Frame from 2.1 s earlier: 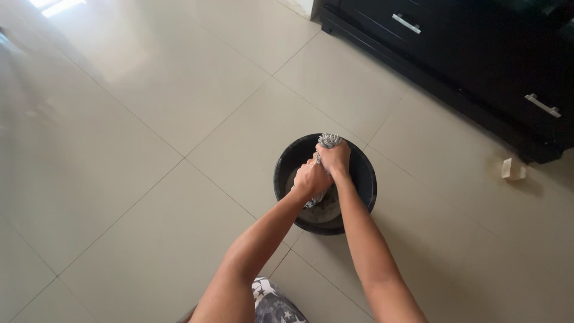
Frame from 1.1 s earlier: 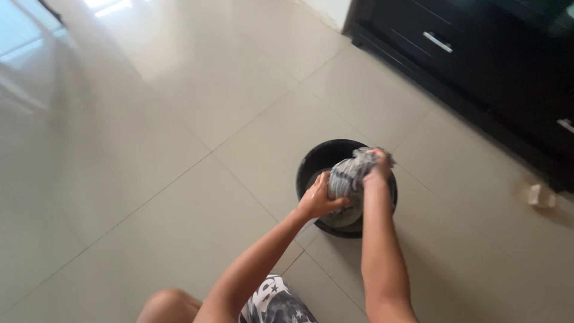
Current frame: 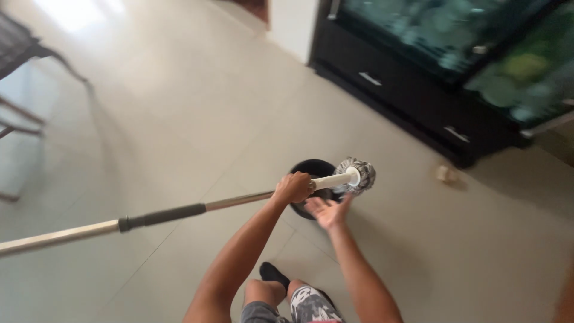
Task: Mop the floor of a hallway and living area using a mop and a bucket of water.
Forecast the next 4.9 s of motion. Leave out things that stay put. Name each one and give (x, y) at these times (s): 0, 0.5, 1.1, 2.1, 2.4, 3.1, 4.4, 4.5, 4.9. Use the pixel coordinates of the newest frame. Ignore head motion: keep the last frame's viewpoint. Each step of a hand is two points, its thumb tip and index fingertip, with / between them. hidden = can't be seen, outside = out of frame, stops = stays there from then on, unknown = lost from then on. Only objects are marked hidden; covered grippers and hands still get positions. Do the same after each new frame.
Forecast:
string mop with metal handle: (166, 215) (275, 214) (412, 257) outside outside outside outside outside outside
left hand: (311, 190)/(308, 187) (396, 235)/(397, 230) (470, 318)/(473, 314) (412, 307)/(419, 307) outside outside outside outside outside
right hand: (352, 191)/(324, 197) (434, 225)/(424, 225) (454, 321)/outside (413, 302)/(412, 302) outside outside outside outside outside

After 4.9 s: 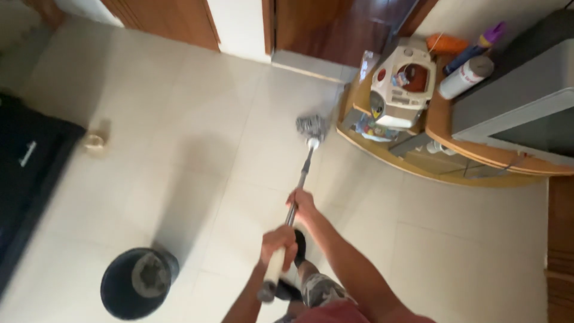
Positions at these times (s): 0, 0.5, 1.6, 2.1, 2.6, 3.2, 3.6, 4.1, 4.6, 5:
string mop with metal handle: (302, 179) (324, 152) (279, 135) (239, 161) (243, 115) (233, 136) (264, 130) (296, 173) (253, 109) (276, 120)
left hand: (295, 242)/(289, 244) (319, 200)/(312, 206) (283, 184)/(274, 187) (219, 201)/(202, 205) (234, 156)/(229, 160) (228, 188)/(228, 191) (258, 194)/(269, 187) (330, 215)/(329, 219) (269, 135)/(272, 135) (301, 154)/(292, 148)
right hand: (294, 191)/(293, 193) (313, 168)/(316, 165) (277, 153)/(278, 152) (240, 173)/(243, 173) (239, 133)/(243, 133) (233, 157)/(233, 160) (273, 177)/(276, 166) (334, 243)/(329, 224) (267, 145)/(262, 142) (295, 170)/(307, 158)

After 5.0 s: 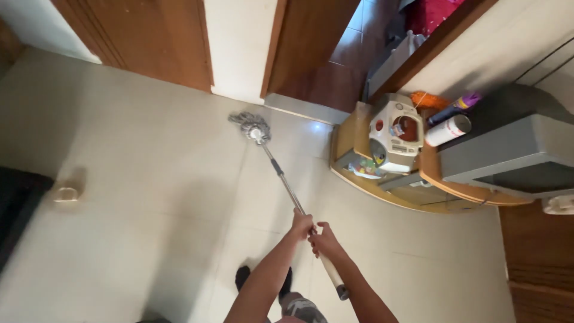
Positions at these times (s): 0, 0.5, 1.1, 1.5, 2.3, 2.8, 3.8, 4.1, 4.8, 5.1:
string mop with metal handle: (285, 183) (288, 175) (217, 173) (125, 180) (185, 145) (127, 131) (144, 76) (106, 58) (89, 61) (91, 56)
left hand: (311, 217)/(301, 208) (289, 200)/(289, 202) (207, 216)/(211, 219) (138, 225)/(142, 212) (180, 175)/(188, 184) (154, 147)/(150, 140) (137, 73)/(141, 78) (116, 52)/(116, 53) (126, 41)/(117, 39) (124, 36)/(119, 39)
right hand: (309, 239)/(318, 223) (290, 185)/(283, 193) (213, 186)/(214, 185) (142, 196)/(140, 196) (189, 164)/(189, 164) (145, 148)/(144, 148) (155, 100)/(153, 98) (126, 82)/(124, 79) (115, 93)/(121, 91) (124, 89)/(125, 87)

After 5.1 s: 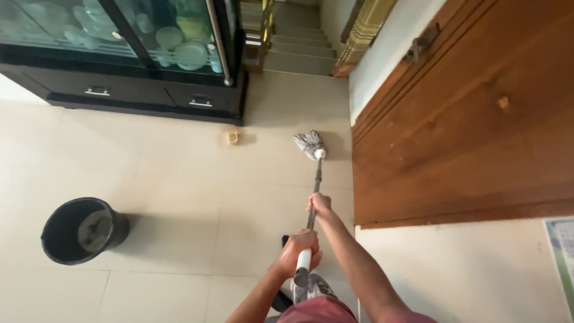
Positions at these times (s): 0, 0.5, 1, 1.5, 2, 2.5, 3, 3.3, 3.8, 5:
string mop with metal handle: (317, 187) (353, 135) (345, 117) (341, 123) (348, 131) (350, 143) (332, 130) (323, 118) (304, 114) (281, 101)
left hand: (318, 255)/(310, 253) (358, 181)/(355, 177) (355, 166)/(346, 160) (348, 190)/(341, 184) (347, 180)/(339, 179) (353, 192)/(341, 184) (343, 175)/(337, 173) (331, 163)/(325, 161) (312, 130)/(302, 135) (286, 137)/(285, 142)
right hand: (311, 197)/(311, 200) (346, 152)/(346, 152) (335, 127)/(338, 128) (331, 139)/(333, 138) (336, 151)/(336, 151) (335, 166)/(337, 167) (325, 153)/(329, 154) (315, 146)/(318, 144) (300, 127)/(300, 128) (277, 125)/(279, 123)

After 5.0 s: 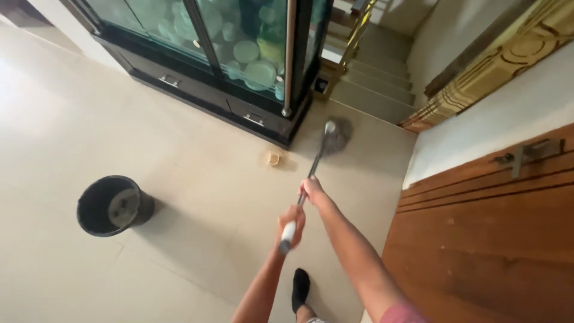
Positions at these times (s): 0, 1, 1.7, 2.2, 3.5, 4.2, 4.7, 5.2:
string mop with metal handle: (314, 167) (276, 180) (235, 213) (196, 207) (163, 193) (150, 205) (161, 212) (232, 182)
small beige plastic container: (274, 159) (274, 159) (274, 159) (235, 151) hidden hidden hidden hidden
left hand: (304, 218)/(300, 223) (263, 242)/(256, 248) (172, 280)/(162, 287) (118, 282)/(115, 288) (88, 262)/(82, 269) (59, 294)/(54, 302) (52, 268)/(43, 277) (196, 242)/(189, 237)
right hand: (301, 183)/(303, 180) (269, 195)/(270, 199) (232, 219)/(235, 220) (195, 223)/(197, 224) (175, 207)/(177, 208) (152, 228)/(179, 214) (159, 224)/(185, 215) (232, 204)/(234, 200)

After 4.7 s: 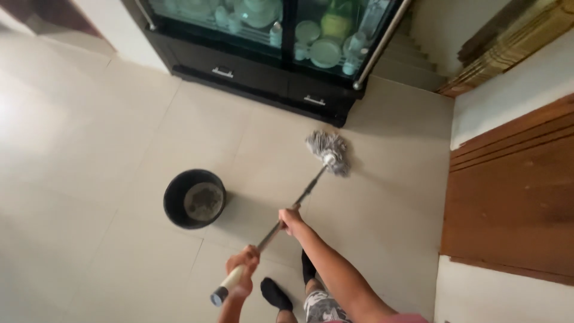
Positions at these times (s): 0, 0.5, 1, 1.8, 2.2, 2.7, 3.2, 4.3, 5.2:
string mop with metal handle: (301, 198) (352, 161) (287, 189) (365, 158) (316, 167) (257, 149) (231, 142) (369, 181) (321, 201)
left hand: (259, 259)/(251, 268) (346, 221)/(339, 218) (224, 237)/(217, 243) (333, 194)/(323, 193) (260, 187)/(258, 188) (185, 173)/(185, 181) (135, 153)/(133, 165) (326, 196)/(319, 195) (249, 198)/(253, 198)
right hand: (283, 212)/(299, 201) (341, 184)/(346, 180) (274, 197)/(277, 198) (339, 173)/(337, 175) (289, 172)/(291, 175) (238, 162)/(259, 162) (206, 151)/(213, 151) (341, 181)/(345, 184) (303, 189)/(298, 189)

